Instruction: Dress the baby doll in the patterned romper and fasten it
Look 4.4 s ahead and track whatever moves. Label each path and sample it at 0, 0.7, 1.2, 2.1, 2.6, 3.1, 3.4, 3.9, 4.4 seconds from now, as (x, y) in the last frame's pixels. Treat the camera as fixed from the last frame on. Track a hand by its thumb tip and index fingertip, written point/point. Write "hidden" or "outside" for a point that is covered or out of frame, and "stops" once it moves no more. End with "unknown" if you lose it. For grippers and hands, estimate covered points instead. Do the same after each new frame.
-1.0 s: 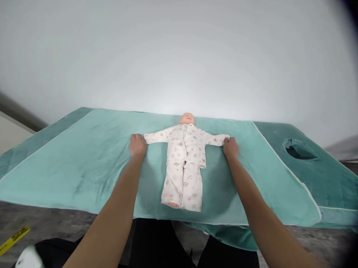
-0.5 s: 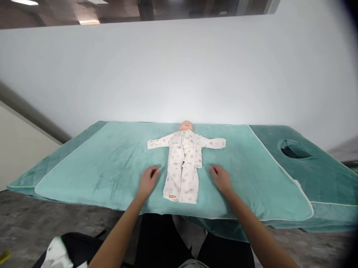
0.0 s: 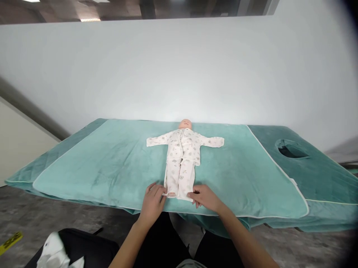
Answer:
left hand: (166, 194)/(167, 196) (172, 143)/(171, 141) (175, 141)/(172, 139) (172, 129)/(173, 128) (180, 127)/(182, 128) (182, 124)/(182, 124) stops
right hand: (189, 195)/(195, 202) (196, 143)/(195, 144) (195, 138)/(195, 143) (200, 135)/(200, 142) (183, 127)/(187, 129) (187, 124)/(187, 126) (185, 125)/(185, 127) (186, 125)/(186, 126) (183, 126)/(183, 127)

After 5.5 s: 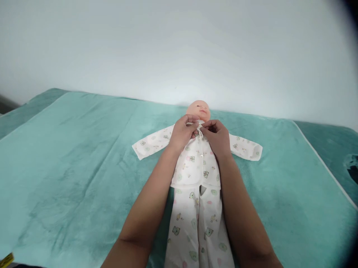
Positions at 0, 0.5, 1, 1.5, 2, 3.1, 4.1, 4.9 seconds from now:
left hand: (199, 125)/(200, 120) (198, 125)/(198, 123) (199, 141)/(200, 140) (203, 138)/(198, 141) (203, 134)/(198, 139) (207, 137)/(204, 134) (199, 143)/(197, 138) (203, 136)/(201, 135)
right hand: (202, 128)/(204, 126) (208, 130)/(211, 129) (200, 146)/(202, 145) (204, 141)/(201, 141) (206, 141)/(206, 143) (204, 141)/(205, 137) stops

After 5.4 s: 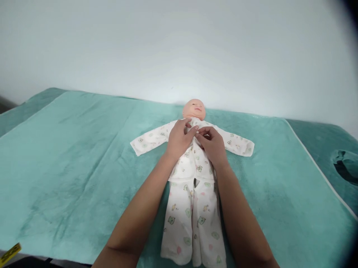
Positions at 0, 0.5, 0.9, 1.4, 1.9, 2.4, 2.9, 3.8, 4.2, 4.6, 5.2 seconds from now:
right hand: (197, 134)/(199, 132) (198, 135)/(195, 127) (199, 128)/(197, 123) (197, 125)/(196, 124) (197, 123)/(196, 122) (196, 126)/(196, 123) (198, 125)/(196, 122) (197, 125)/(196, 123) (200, 125)/(198, 123) stops

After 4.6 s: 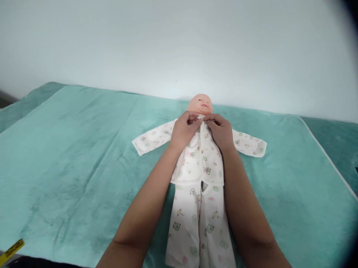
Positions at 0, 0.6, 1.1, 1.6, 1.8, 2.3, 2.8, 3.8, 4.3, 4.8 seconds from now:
white patterned romper: (200, 168) (200, 169) (200, 169) (200, 168) (200, 168) (199, 169) (200, 169) (204, 183) (201, 172) (201, 172)
left hand: (201, 120)/(199, 118) (198, 123)/(202, 121) (196, 121)/(204, 120) (191, 123)/(204, 121) (191, 123)/(203, 122) (190, 123)/(202, 122) (191, 122)/(202, 122) (184, 187)/(187, 178) (199, 151)/(200, 153) (198, 154)/(197, 154)
right hand: (210, 122)/(204, 121) (210, 123)/(205, 121) (213, 124)/(203, 126) (212, 123)/(202, 127) (212, 123)/(202, 128) (213, 128)/(201, 126) (214, 134)/(203, 125) (215, 199)/(218, 184) (200, 155)/(206, 154) (206, 152)/(206, 157)

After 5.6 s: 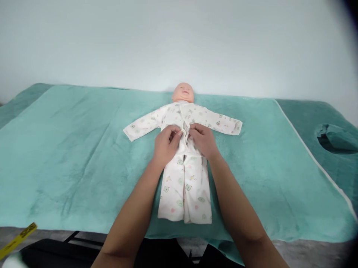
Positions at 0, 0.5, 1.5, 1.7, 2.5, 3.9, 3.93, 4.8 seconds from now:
left hand: (181, 133)/(181, 134) (182, 133)/(183, 135) (180, 131)/(180, 133) (181, 131)/(181, 134) (181, 130)/(182, 134) (180, 132)/(183, 130) (180, 132)/(184, 130) (180, 159)/(180, 149)
right hand: (192, 132)/(192, 137) (185, 133)/(188, 135) (188, 132)/(187, 133) (188, 133)/(186, 134) (185, 135)/(185, 130) (185, 135)/(185, 130) (185, 134)/(185, 130) (191, 159)/(192, 148)

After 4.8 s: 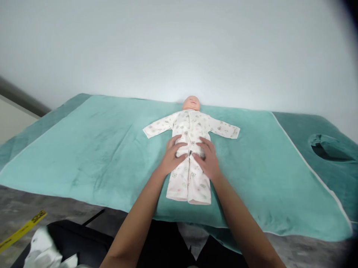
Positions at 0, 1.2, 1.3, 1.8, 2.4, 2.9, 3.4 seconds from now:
left hand: (186, 153)/(187, 145) (150, 133)/(147, 129) (148, 132)/(145, 129) (142, 125)/(142, 122) (171, 155)/(175, 156) (179, 195)/(179, 188) (168, 215)/(173, 211)
right hand: (195, 152)/(196, 144) (229, 142)/(229, 141) (235, 136)/(238, 137) (239, 128)/(238, 133) (207, 155)/(207, 160) (205, 201)/(207, 199) (222, 185)/(222, 192)

